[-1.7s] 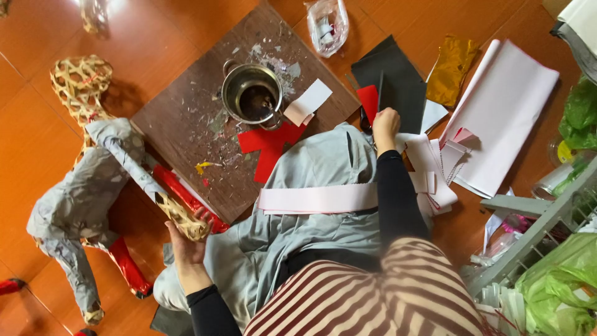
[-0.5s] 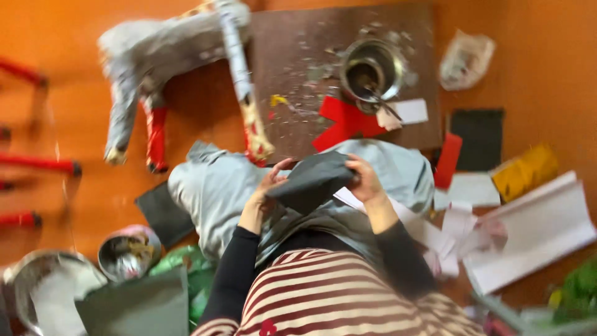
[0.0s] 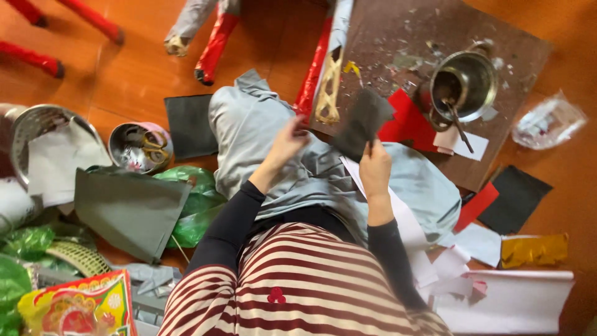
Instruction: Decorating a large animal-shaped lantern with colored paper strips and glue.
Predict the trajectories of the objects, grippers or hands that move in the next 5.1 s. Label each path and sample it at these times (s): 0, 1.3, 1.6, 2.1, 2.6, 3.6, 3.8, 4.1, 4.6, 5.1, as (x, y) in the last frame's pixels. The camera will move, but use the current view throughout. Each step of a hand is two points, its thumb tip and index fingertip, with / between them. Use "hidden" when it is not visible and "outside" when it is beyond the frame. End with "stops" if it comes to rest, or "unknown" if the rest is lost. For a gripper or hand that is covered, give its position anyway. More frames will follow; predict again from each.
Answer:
animal-shaped bamboo and paper lantern: (271, 9) (271, 9) (271, 9) (271, 9) (271, 9) outside outside outside outside outside
black paper sheet: (362, 123) (318, 137) (313, 133) (291, 123) (315, 119) (324, 124) (326, 128) (326, 126) (334, 125) (322, 118)
left hand: (309, 141)/(306, 117) (300, 130)/(312, 134) (293, 127)/(305, 129) (285, 120)/(308, 128) (314, 131)/(315, 116) (325, 108)/(319, 90) (325, 112)/(296, 82) (326, 105)/(303, 84) (330, 108)/(311, 90) (325, 112)/(314, 94)
right hand: (363, 146)/(363, 135) (343, 139)/(342, 128) (356, 141)/(359, 130) (321, 141)/(316, 135) (324, 118)/(328, 112) (319, 101)/(324, 107) (318, 101)/(321, 109) (320, 98)/(319, 106) (328, 151)/(323, 144) (337, 110)/(339, 103)

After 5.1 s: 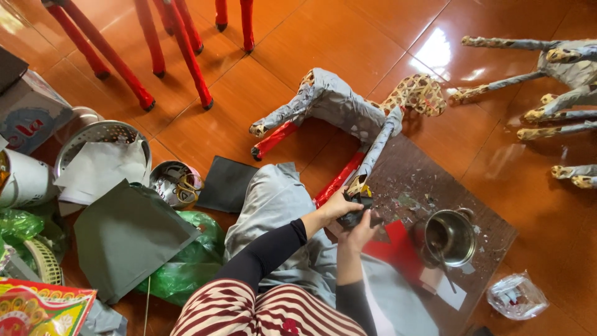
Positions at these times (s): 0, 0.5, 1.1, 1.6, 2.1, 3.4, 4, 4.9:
animal-shaped bamboo and paper lantern: (350, 109) (355, 107) (354, 104) (352, 107) (359, 108) (373, 115) (363, 102) (363, 104)
black paper sheet: (355, 211) (350, 208) (345, 208) (348, 211) (349, 211) (348, 210) (348, 205) (336, 213)
long red paper strip with white back: (355, 275) (355, 275) (355, 275) (355, 275) (367, 283) (487, 244) (442, 234) (400, 234)
left hand: (363, 207)/(357, 191) (360, 192)/(364, 192) (342, 175)/(363, 186) (351, 185)/(356, 193) (352, 185)/(357, 192) (356, 189)/(359, 192) (355, 183)/(358, 193) (338, 167)/(353, 180)
right hand: (371, 211)/(371, 207) (366, 189)/(379, 178) (347, 168)/(368, 152) (378, 222)/(384, 216) (346, 277)/(365, 260) (480, 235)/(482, 240) (431, 215)/(430, 215) (351, 209)/(351, 193)

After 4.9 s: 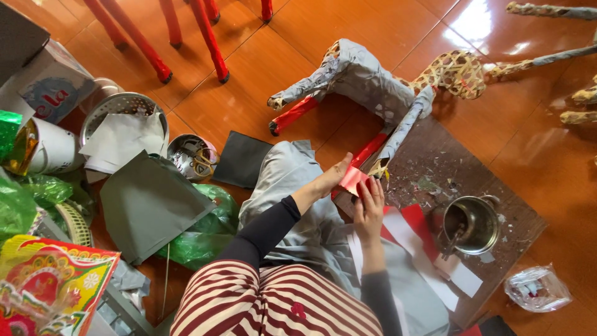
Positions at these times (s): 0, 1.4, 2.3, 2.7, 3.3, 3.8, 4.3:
animal-shaped bamboo and paper lantern: (378, 84) (389, 97) (425, 92) (408, 80) (384, 83) stops
black paper sheet: (347, 201) (372, 192) (372, 198) (365, 198) hidden hidden (366, 206)
long red paper strip with white back: (406, 238) (476, 213) (497, 242) (487, 230) (428, 238) (409, 233) (367, 162)
left hand: (349, 153)/(366, 166) (377, 176)/(379, 166) (387, 192)/(386, 181) (382, 190)/(377, 179) (369, 180)/(379, 177) (373, 193)/(363, 162) (361, 155)/(355, 138)
right hand: (361, 198)/(362, 181) (411, 191)/(413, 185) outside (495, 278)/(484, 272) (383, 174)/(380, 169) (378, 175)/(365, 175) (379, 177)/(370, 177)

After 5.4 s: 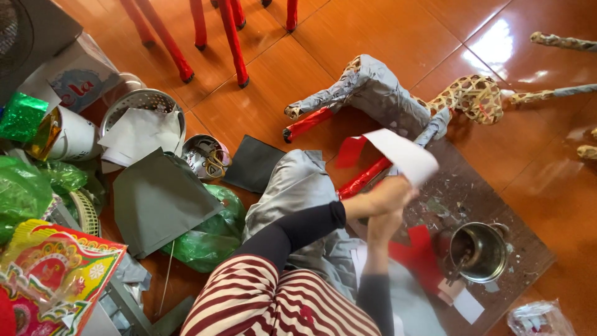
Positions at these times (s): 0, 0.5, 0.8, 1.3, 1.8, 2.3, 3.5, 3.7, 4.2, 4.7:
animal-shaped bamboo and paper lantern: (392, 98) (393, 98) (393, 104) (400, 90) (390, 104) (397, 98) (397, 98) (393, 98) (398, 101) (414, 105)
long red paper strip with white back: (401, 154) (405, 172) (431, 210) (407, 186) (367, 194) (376, 187) (415, 201) (396, 197) (367, 179) (398, 163)
left hand: (412, 189)/(405, 196) (391, 202)/(385, 185) (389, 207)/(383, 189) (385, 195)/(381, 179) (307, 234)/(311, 212) (377, 188)/(374, 194) (393, 195)/(383, 171) (386, 198)/(380, 170) (387, 212)/(382, 170) (425, 143)/(424, 110)
right hand: (380, 194)/(400, 188) (399, 202)/(393, 199) (469, 237)/(473, 234) (387, 176)/(382, 178) (384, 186)/(380, 185) (384, 182)/(384, 179) (431, 216)/(422, 209) (414, 214)/(405, 208) (391, 174)/(377, 173) (406, 171)/(402, 166)

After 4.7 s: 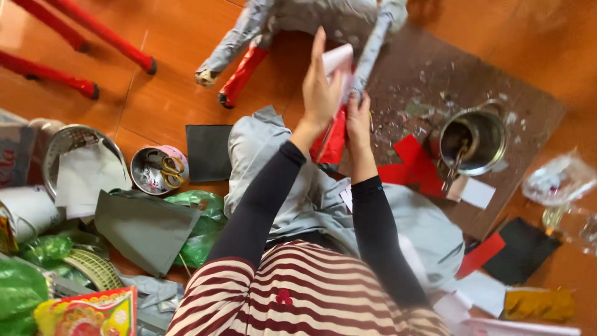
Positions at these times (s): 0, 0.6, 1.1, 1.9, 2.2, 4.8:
animal-shaped bamboo and paper lantern: (322, 14) (322, 14) (321, 16) (330, 7) (324, 6) (266, 9)
black paper sheet: (325, 171) (321, 165) (325, 172) (324, 173) (319, 170) (323, 158)
long red paper strip with white back: (336, 98) (396, 96) (338, 125) (376, 85) (360, 88) (327, 115)
left hand: (346, 65)/(319, 31) (354, 101)/(351, 83) (355, 125)/(346, 82) (364, 81)/(360, 57) (364, 91)/(355, 80) (339, 36)/(339, 28)
right hand: (354, 97)/(349, 91) (363, 99)/(359, 102) (348, 81)/(340, 86) (370, 85)/(362, 87) (367, 91)/(363, 91) unknown

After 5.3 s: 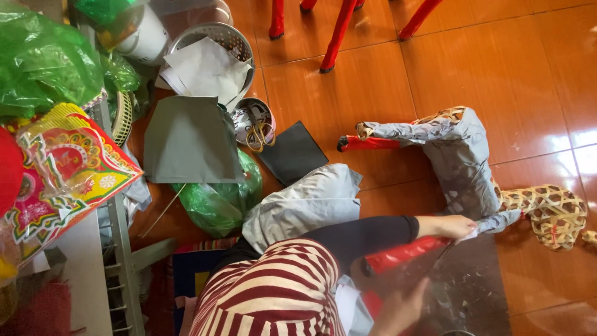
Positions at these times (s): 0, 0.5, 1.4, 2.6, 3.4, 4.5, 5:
animal-shaped bamboo and paper lantern: (464, 166) (461, 163) (466, 155) (473, 175) (510, 275) (486, 253) (480, 251)
black paper sheet: (367, 268) (364, 265) (363, 260) (362, 263) outside outside outside
long red paper strip with white back: (406, 253) (405, 250) (412, 242) (410, 244) outside outside outside
left hand: (484, 230)/(488, 234) (484, 241)/(482, 232) (459, 227)/(469, 226) (440, 243)/(448, 217) (418, 227)/(433, 219) (395, 245)/(394, 250) (410, 259)/(412, 231)

